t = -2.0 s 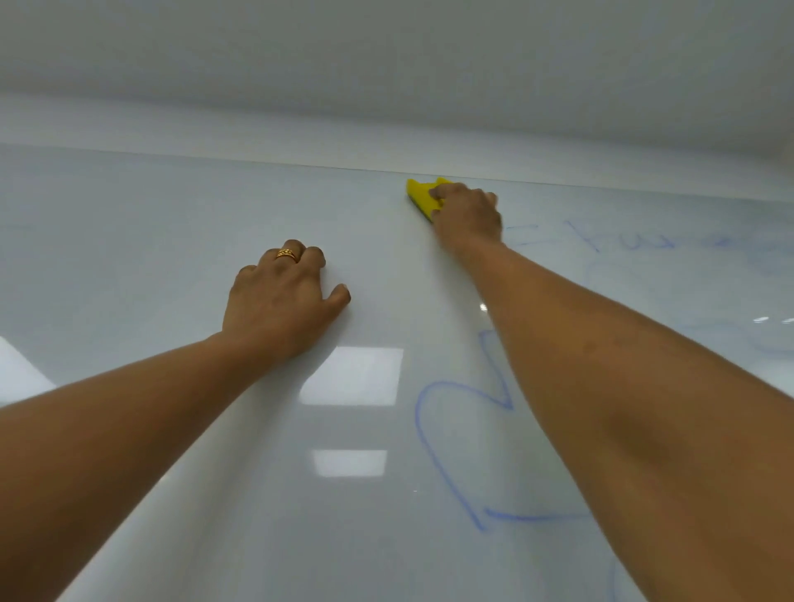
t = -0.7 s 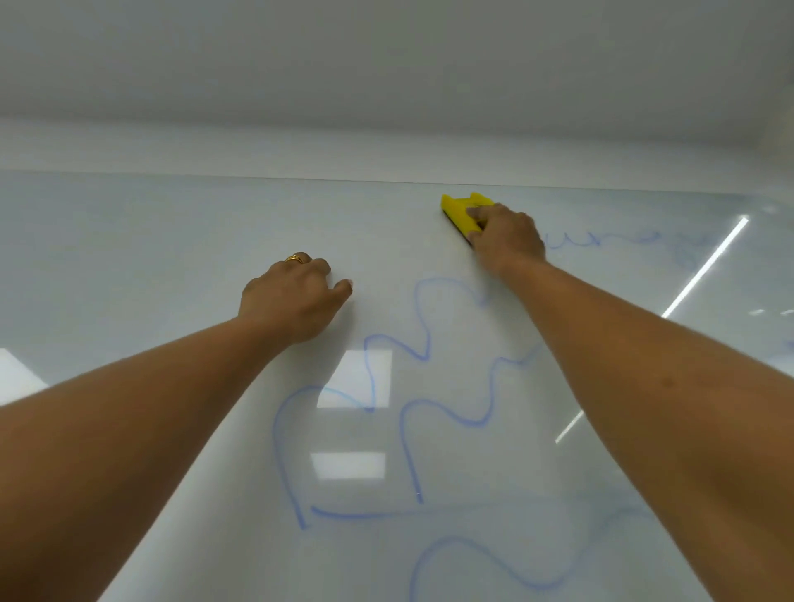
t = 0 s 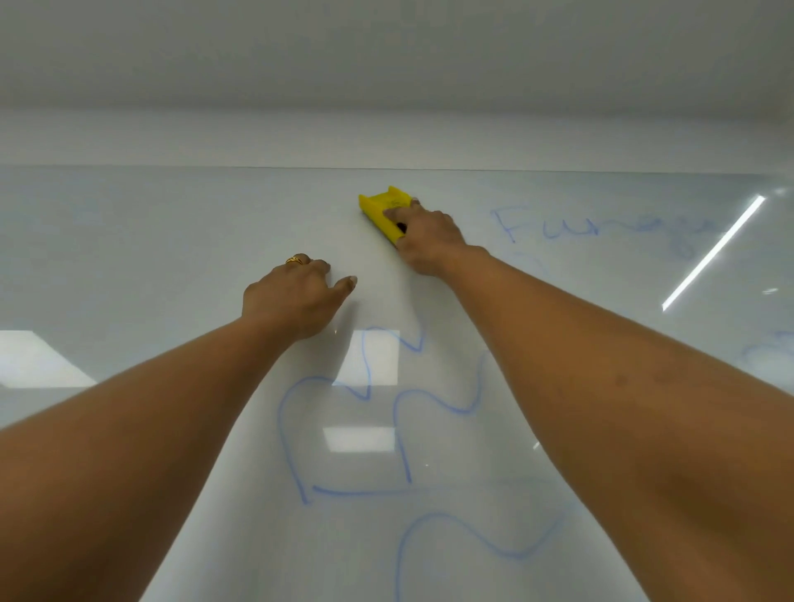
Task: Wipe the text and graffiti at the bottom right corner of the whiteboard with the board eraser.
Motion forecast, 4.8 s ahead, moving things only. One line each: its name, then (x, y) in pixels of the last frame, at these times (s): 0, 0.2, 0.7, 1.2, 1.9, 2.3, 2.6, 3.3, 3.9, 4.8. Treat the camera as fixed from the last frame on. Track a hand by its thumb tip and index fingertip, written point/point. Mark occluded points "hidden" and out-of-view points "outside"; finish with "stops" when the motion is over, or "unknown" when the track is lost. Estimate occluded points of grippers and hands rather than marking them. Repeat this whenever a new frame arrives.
yellow board eraser: (388, 215) (377, 217) (500, 211) (450, 213) (646, 212) (511, 214) (522, 223) (571, 218) (562, 226) (701, 213)
left hand: (350, 270)/(324, 267) (347, 270)/(323, 268) (344, 273)/(323, 268) (433, 244)/(403, 249) (497, 242)/(463, 281) (484, 252)/(468, 255) (464, 252)/(457, 265) (472, 259)/(468, 255) (563, 249)/(534, 247) (674, 264)/(662, 283)
right hand: (406, 231)/(386, 201) (396, 235)/(376, 204) (510, 229)/(499, 198) (464, 231)/(443, 198) (655, 236)/(644, 209) (527, 233)/(505, 203) (547, 239)/(518, 207) (583, 239)/(565, 208) (579, 247)/(556, 210) (715, 234)/(694, 205)

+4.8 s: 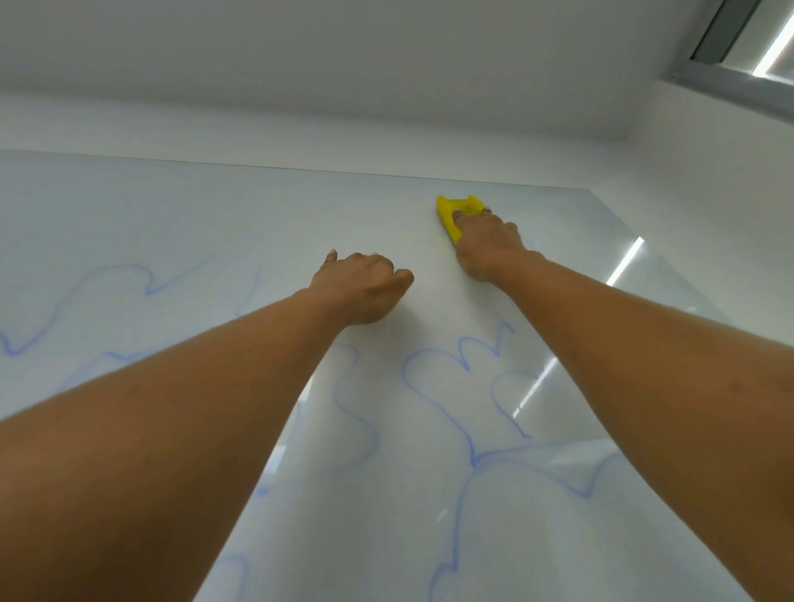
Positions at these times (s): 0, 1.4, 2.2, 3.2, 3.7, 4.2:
yellow board eraser: (460, 217) (515, 228) (265, 220) (162, 232) (145, 235) outside
left hand: (384, 265)/(376, 284) (388, 264)/(383, 281) (181, 245)/(181, 233) outside outside outside
right hand: (468, 238)/(459, 209) (530, 240)/(516, 208) (264, 224)/(268, 205) (166, 250)/(174, 219) (156, 254)/(159, 220) outside

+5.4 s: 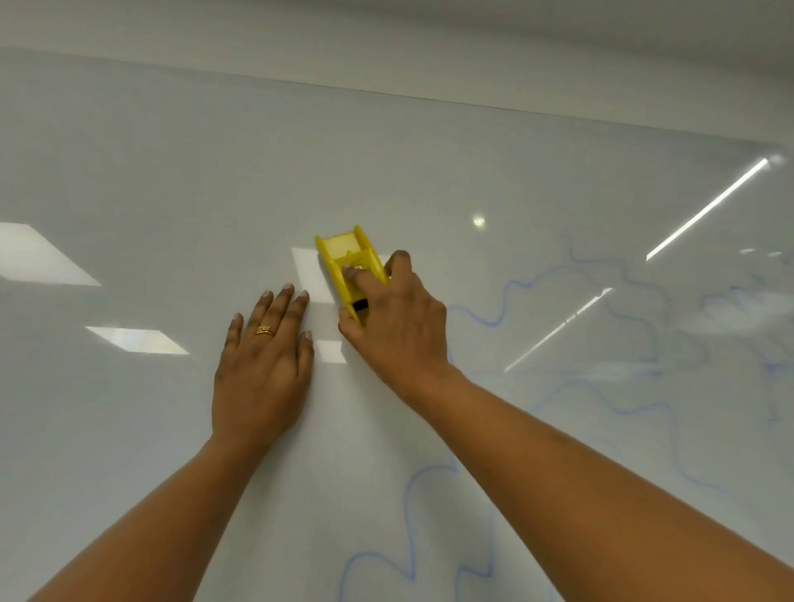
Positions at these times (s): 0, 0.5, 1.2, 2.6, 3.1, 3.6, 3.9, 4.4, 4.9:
yellow board eraser: (355, 272) (410, 262) (394, 303) (494, 207) (431, 254) (460, 281) (515, 286) (403, 299) (527, 301)
left hand: (307, 332)/(298, 290) (300, 346)/(293, 305) (295, 362)/(290, 323) (365, 296)/(352, 272) (365, 304)/(353, 280) (365, 325)/(355, 299) (366, 328)/(359, 288) (373, 339)/(364, 296) (367, 343)/(362, 305)
right hand: (344, 296)/(350, 254) (394, 276)/(413, 240) (378, 350)/(398, 310) (492, 221)/(494, 192) (418, 278)/(431, 238) (449, 306)/(462, 259) (499, 302)/(523, 264) (375, 352)/(407, 300) (511, 318)/(539, 276)

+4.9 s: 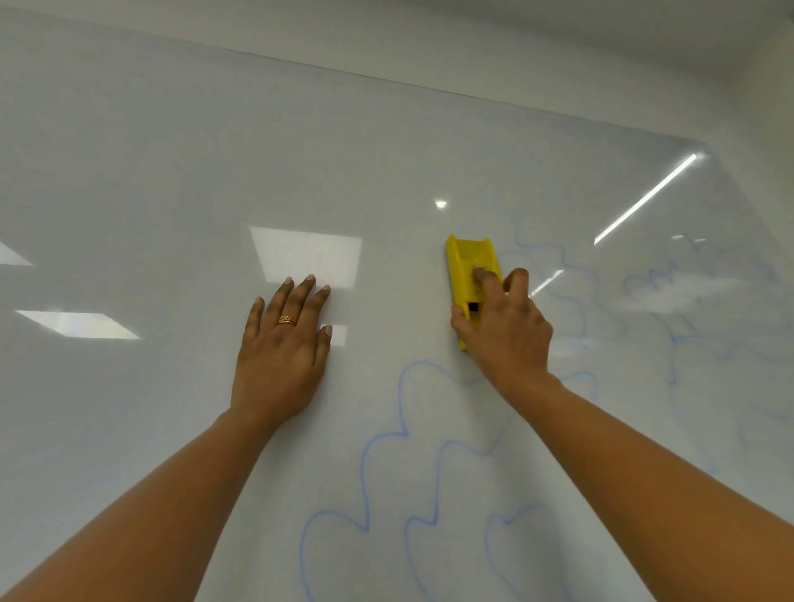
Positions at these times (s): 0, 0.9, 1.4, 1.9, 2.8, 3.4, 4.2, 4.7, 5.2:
yellow board eraser: (474, 283) (421, 256) (553, 248) (468, 228) (571, 261) (472, 279) (509, 282) (562, 291) (607, 278)
left hand: (325, 323)/(320, 287) (381, 282)/(360, 271) (416, 263)/(398, 221) (427, 258)/(396, 238) (431, 262)/(407, 226) (427, 270)/(410, 231) (429, 274)/(414, 235) (495, 286)/(475, 249) (501, 289)/(481, 245)
right hand: (459, 299)/(485, 259) (423, 282)/(425, 239) (547, 265)/(563, 234) (469, 245)/(472, 209) (557, 269)/(581, 247) (456, 305)/(478, 279) (490, 302)/(517, 278) (546, 306)/(571, 283) (592, 289)/(616, 269)

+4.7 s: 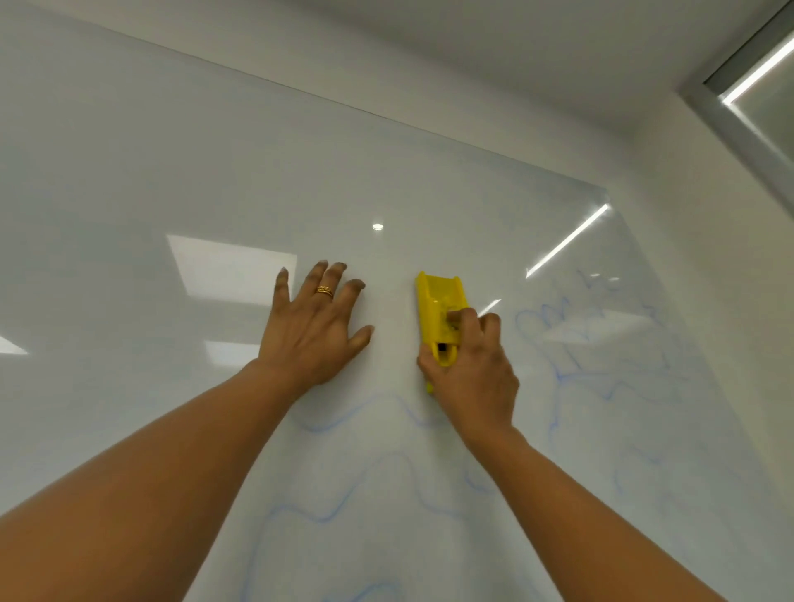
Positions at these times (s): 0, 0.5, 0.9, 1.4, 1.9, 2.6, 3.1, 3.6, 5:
yellow board eraser: (443, 323) (495, 311) (404, 285) (486, 298) (434, 311) (479, 304) (498, 297) (573, 284) (541, 320)
left hand: (372, 314)/(357, 272) (381, 318)/(365, 268) (390, 320)/(364, 269) (378, 318)/(361, 269) (386, 324)/(358, 279) (381, 324)/(355, 288) (472, 323)/(452, 272) (496, 316)/(482, 279) (502, 326)/(487, 287)
right hand: (425, 339)/(453, 315) (479, 322)/(504, 303) (389, 308)/(409, 265) (477, 314)/(496, 280) (430, 341)/(440, 295) (469, 331)/(483, 283) (499, 322)/(504, 277) (577, 306)/(578, 272) (533, 339)/(539, 306)

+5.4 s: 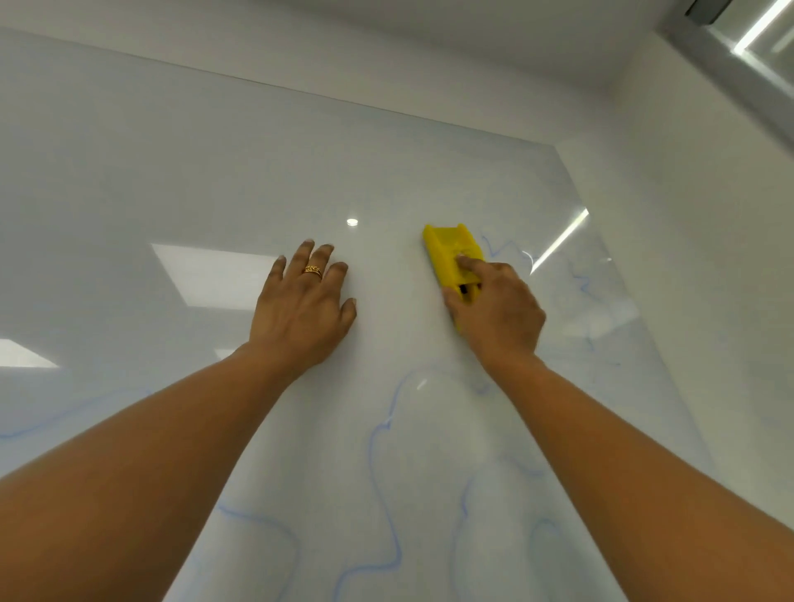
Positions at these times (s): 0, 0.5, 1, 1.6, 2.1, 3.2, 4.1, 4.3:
yellow board eraser: (455, 266) (450, 255) (450, 220) (547, 265) (439, 247) (399, 285) (439, 292) (476, 295)
left hand: (352, 288)/(341, 253) (377, 279)/(362, 239) (380, 279)/(362, 237) (380, 279)/(361, 237) (382, 278)/(363, 236) (348, 303)/(347, 265) (361, 311)/(350, 271) (360, 310)/(351, 273)
right hand: (448, 280)/(460, 249) (444, 273)/(455, 242) (451, 234)/(457, 206) (539, 275)/(554, 251) (437, 268)/(441, 233) (378, 307)/(400, 270) (429, 314)/(447, 277) (463, 314)/(483, 280)

